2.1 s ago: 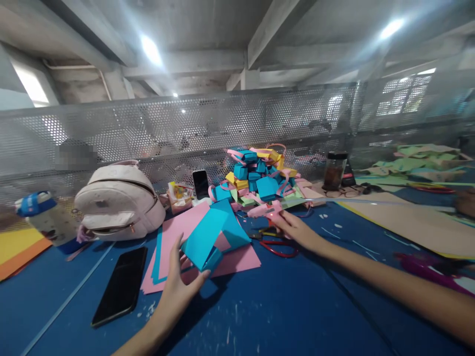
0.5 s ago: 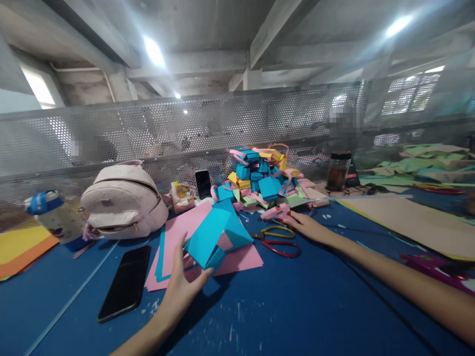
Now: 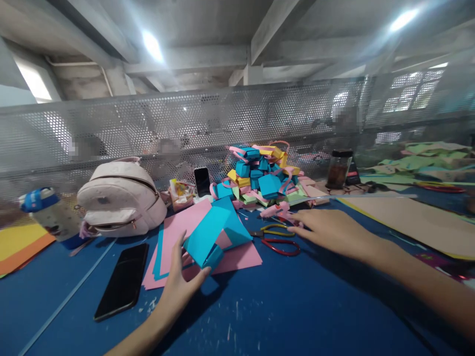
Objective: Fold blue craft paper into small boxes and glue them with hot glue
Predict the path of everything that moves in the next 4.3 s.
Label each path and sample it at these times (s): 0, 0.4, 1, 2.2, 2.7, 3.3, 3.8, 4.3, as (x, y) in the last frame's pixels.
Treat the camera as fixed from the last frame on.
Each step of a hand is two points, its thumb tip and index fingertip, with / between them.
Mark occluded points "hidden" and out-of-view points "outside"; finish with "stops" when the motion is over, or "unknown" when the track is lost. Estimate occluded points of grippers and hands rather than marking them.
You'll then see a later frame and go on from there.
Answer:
blue folded paper box: (213, 235) (210, 239) (217, 244) (216, 246) (217, 247) stops
left hand: (206, 262)/(185, 232) (208, 267)/(189, 232) (212, 267)/(197, 233) (210, 264)/(197, 233) (213, 266)/(195, 233) (218, 273)/(198, 233) (221, 279)/(200, 233) (221, 278)/(201, 234)

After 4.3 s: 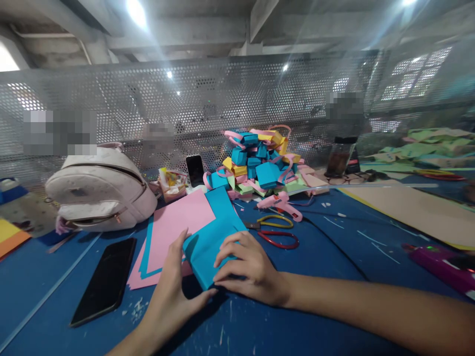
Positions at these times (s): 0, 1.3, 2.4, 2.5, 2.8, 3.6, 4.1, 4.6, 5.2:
left hand: (211, 282)/(188, 232) (212, 283)/(187, 232) (212, 285)/(191, 233) (212, 284)/(191, 233) (212, 284)/(189, 232) (209, 277)/(186, 230) (210, 280)/(187, 231) (209, 276)/(184, 230) (207, 273)/(183, 230)
right hand: (215, 281)/(216, 279) (215, 284)/(214, 283) (213, 289)/(216, 288) (213, 287)/(216, 287) (216, 281)/(219, 281) (219, 268)/(221, 269) (220, 266)/(221, 268) (219, 265)/(222, 266) (223, 255)/(224, 259)

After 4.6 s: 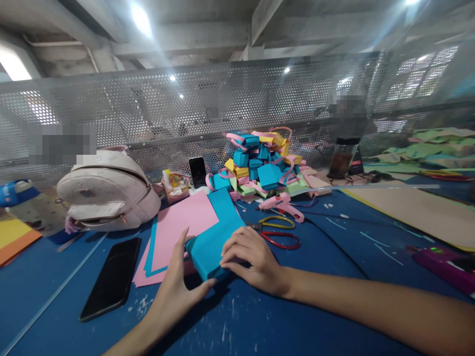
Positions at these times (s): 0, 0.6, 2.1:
left hand: (211, 273)/(188, 229) (210, 270)/(186, 230) (204, 264)/(183, 228)
right hand: (222, 262)/(225, 264) (225, 253)/(226, 257) (227, 252)/(224, 255)

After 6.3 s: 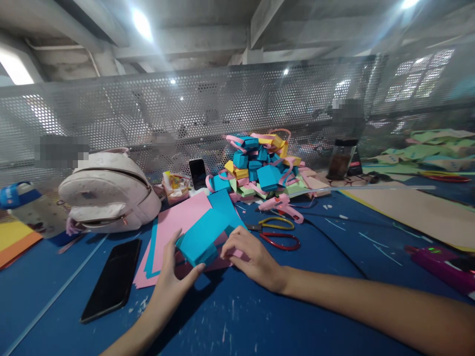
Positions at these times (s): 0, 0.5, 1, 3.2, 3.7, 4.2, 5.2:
right hand: (228, 253)/(224, 259) (231, 255)/(225, 261) (230, 255)/(226, 262) (220, 289)/(220, 272) (220, 267)/(224, 266) (221, 257)/(220, 257) (214, 264)/(222, 267)

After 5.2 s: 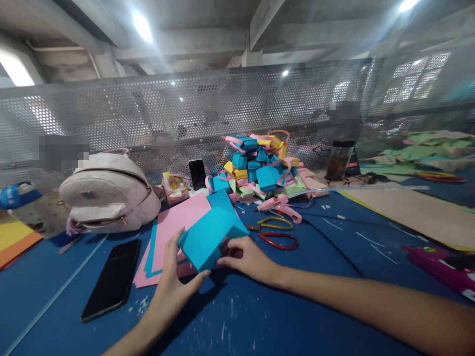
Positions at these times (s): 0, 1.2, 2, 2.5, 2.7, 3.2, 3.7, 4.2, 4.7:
blue folded paper box: (208, 238) (208, 237) (207, 235) (201, 229) stops
left hand: (204, 264)/(184, 229) (205, 267)/(184, 230) (203, 265)/(180, 229) (197, 256)/(173, 225) (197, 256)/(174, 225) (197, 256)/(176, 226) stops
right hand: (213, 263)/(221, 266) (219, 269)/(215, 274) (224, 266)/(223, 271) (215, 261)/(217, 264) (213, 266)/(218, 264) (217, 262)/(219, 258) (219, 277)/(218, 275) (219, 277)/(221, 268) (219, 278)/(223, 270)

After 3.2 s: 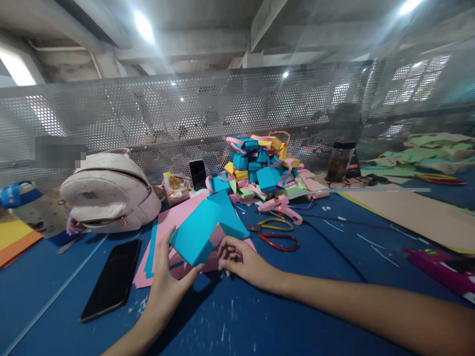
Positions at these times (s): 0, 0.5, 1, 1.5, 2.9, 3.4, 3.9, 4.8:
blue folded paper box: (203, 229) (202, 229) (203, 229) (204, 229) hidden hidden (200, 231) (225, 242)
right hand: (217, 263)/(220, 259) (219, 278)/(218, 276) (219, 278)/(222, 269) (220, 279)/(223, 271) (84, 341)/(114, 306) (106, 303)/(111, 301) (178, 295)/(178, 291) (224, 275)/(219, 268)

